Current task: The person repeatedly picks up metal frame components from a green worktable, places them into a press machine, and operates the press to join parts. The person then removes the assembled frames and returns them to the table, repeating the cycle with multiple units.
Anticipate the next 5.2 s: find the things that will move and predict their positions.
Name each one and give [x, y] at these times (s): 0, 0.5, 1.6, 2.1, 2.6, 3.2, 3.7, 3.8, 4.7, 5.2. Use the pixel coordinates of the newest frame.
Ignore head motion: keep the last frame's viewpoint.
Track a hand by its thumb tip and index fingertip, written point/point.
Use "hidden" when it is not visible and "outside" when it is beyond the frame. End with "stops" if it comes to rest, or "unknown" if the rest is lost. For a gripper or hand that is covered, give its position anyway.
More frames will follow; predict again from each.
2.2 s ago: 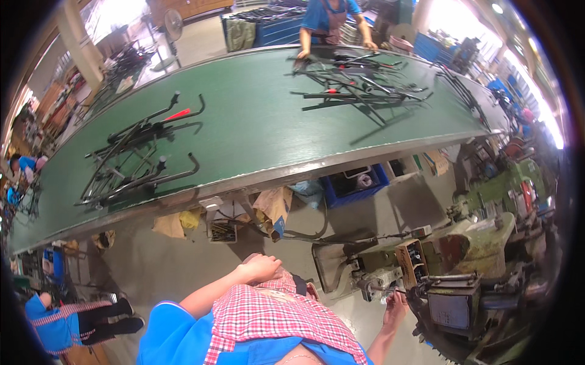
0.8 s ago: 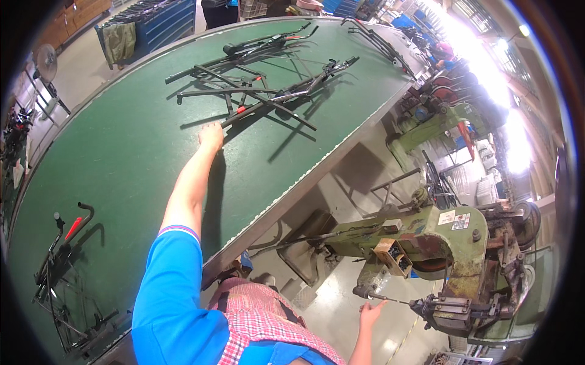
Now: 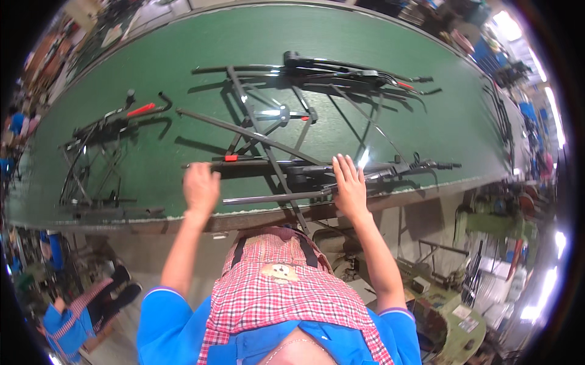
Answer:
black folding stroller frame: [306, 128] [284, 130] [279, 125] [329, 129] [324, 139] [314, 119] [339, 120] [368, 126] outside outside
left hand: [219, 177]/[211, 169] [220, 215]/[227, 224] [180, 215]/[185, 232] [227, 224]/[236, 240] [283, 213]/[289, 218] [245, 193]/[248, 188] [264, 175]/[273, 171] [266, 178]/[275, 173] outside [355, 316]/[345, 316]
right hand: [340, 190]/[338, 162] [328, 157]/[330, 146] [326, 160]/[323, 156] [306, 167]/[308, 161] [307, 101]/[299, 91] [291, 195]/[259, 155] [295, 171]/[279, 156] [304, 169]/[292, 146] outside [351, 343]/[367, 340]

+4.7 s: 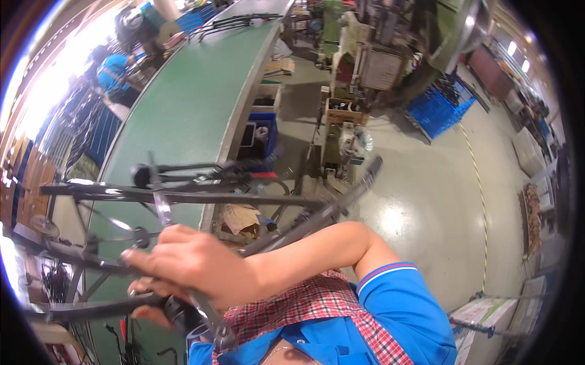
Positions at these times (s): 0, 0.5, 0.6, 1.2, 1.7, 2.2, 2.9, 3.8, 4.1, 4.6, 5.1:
black folding stroller frame: [183, 237] [312, 218] [324, 216] [345, 206] [353, 209] [355, 213] [351, 207] [352, 204] [351, 206] [357, 201] [358, 213]
left hand: [138, 305]/[140, 282] [290, 188]/[298, 200] [305, 185]/[312, 196] [332, 184]/[335, 197] [337, 190]/[340, 200] [341, 193]/[346, 205] [343, 125]/[342, 120] [361, 142]/[361, 142] [369, 147]/[364, 144] [334, 202]/[332, 198] [363, 248]/[365, 247]
right hand: [163, 287]/[137, 250] [323, 197]/[333, 177] [335, 193]/[345, 177] [360, 195]/[369, 180] [368, 196]/[375, 180] [370, 198]/[376, 184] [367, 207]/[373, 193] [363, 206]/[373, 190] [362, 210]/[362, 200] [375, 204]/[371, 200] [377, 199]/[374, 197]

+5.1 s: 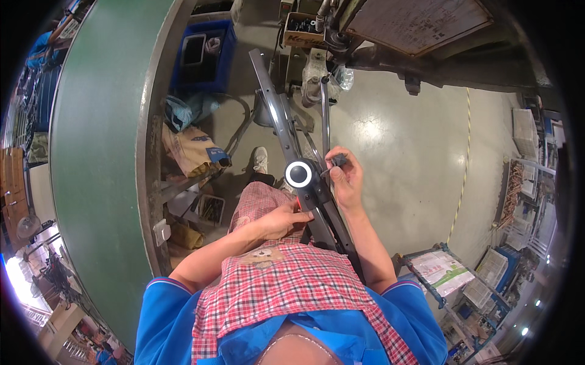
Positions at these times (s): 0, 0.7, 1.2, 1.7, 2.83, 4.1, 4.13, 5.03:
black folding stroller frame: [306, 173] [325, 158] [327, 151] [331, 145] [327, 148] [352, 182] [352, 179] [357, 176]
left hand: [311, 214]/[314, 208] [330, 230]/[332, 212] [339, 226]/[341, 211] [344, 229]/[339, 215] [342, 225]/[343, 210] [304, 88]/[331, 57] [304, 89]/[331, 58] [306, 95]/[329, 65]
right hand: [331, 171]/[329, 158] [336, 84]/[334, 94] [336, 78]/[336, 83] [342, 38]/[341, 35] [341, 75]/[341, 78] [365, 244]/[362, 229] [368, 243]/[363, 229] [378, 232]/[373, 225]

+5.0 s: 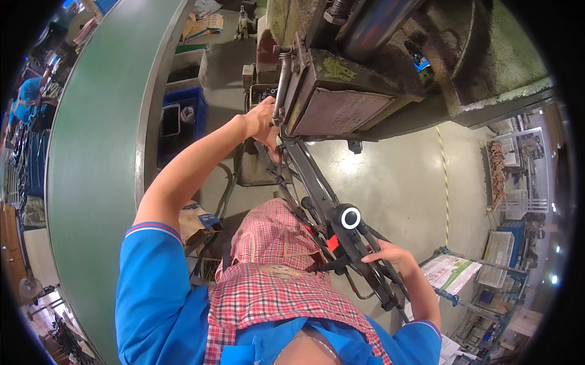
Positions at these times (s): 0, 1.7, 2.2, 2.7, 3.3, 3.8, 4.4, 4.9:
black folding stroller frame: [334, 219] [344, 216] [321, 256] outside outside [134, 342] [120, 326] [120, 326]
left hand: [277, 161]/[291, 129] [279, 160]/[294, 119] [297, 217]/[303, 224] outside/[188, 362] outside [164, 350]/[165, 337] [213, 296]/[216, 292] [219, 295]/[220, 292]
right hand: [365, 259]/[360, 254] [370, 261]/[369, 253] [348, 286]/[348, 273] outside/[263, 353] [166, 357]/[162, 358] [180, 323]/[165, 326] [311, 157]/[308, 151] [307, 135]/[308, 133]

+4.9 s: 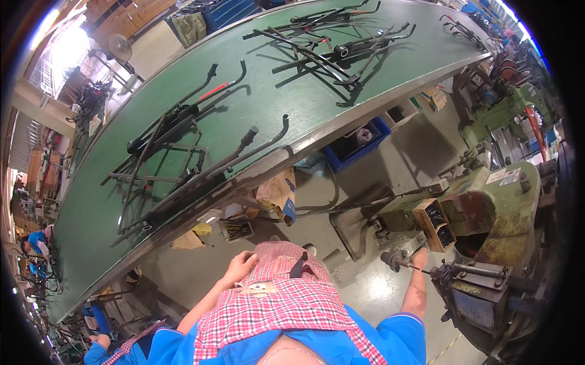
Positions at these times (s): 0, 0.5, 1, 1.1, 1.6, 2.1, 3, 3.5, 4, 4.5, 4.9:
black folding stroller frame: [174, 160] [174, 160] [174, 160] [174, 160] [174, 160] [132, 177] [136, 171] [135, 175] stops
left hand: [255, 256]/[255, 255] [268, 251]/[267, 251] [272, 256]/[269, 254] [275, 255]/[272, 253] [263, 252]/[262, 249] [168, 195]/[163, 188] [172, 188]/[172, 185] [149, 176]/[149, 187] [146, 176]/[148, 187] [138, 174]/[141, 187] [139, 174]/[142, 186]
right hand: [417, 253]/[418, 252] [415, 254]/[416, 253] [430, 264]/[432, 260] [428, 267]/[429, 262] [409, 264]/[413, 262] [235, 223]/[230, 209] [182, 197]/[180, 170] [189, 200]/[186, 175] [179, 174]/[188, 166] [167, 196]/[168, 185] [172, 192]/[172, 186]

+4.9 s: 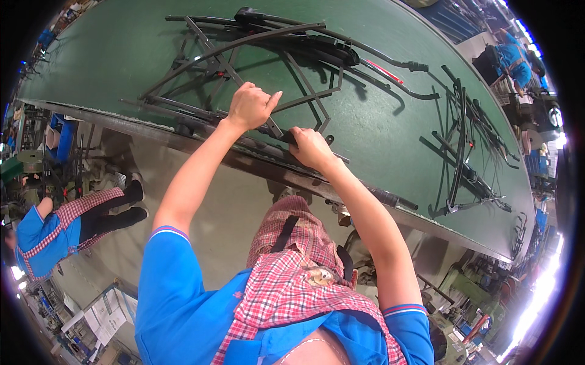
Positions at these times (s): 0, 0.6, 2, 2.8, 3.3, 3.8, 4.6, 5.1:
black folding stroller frame: [274, 91] [281, 88] [281, 84] [283, 86] [325, 84] [353, 110] stops
black folding stroller frame: [469, 146] [469, 146] [469, 146] [469, 146] [469, 146] [469, 146] [431, 124] [422, 118]
left hand: [280, 95]/[264, 106] [281, 87]/[267, 102] [287, 89]/[271, 100] [288, 87]/[272, 95] [157, 39]/[172, 40] [423, 186]/[418, 174] [406, 161]/[405, 168] [401, 164]/[398, 174]
right hand: [291, 145]/[296, 138] [292, 142]/[301, 138] [281, 123]/[296, 134] [281, 117]/[295, 127] [370, 182]/[371, 172] [419, 229]/[425, 219] [504, 174]/[495, 154] [452, 164]/[454, 165]

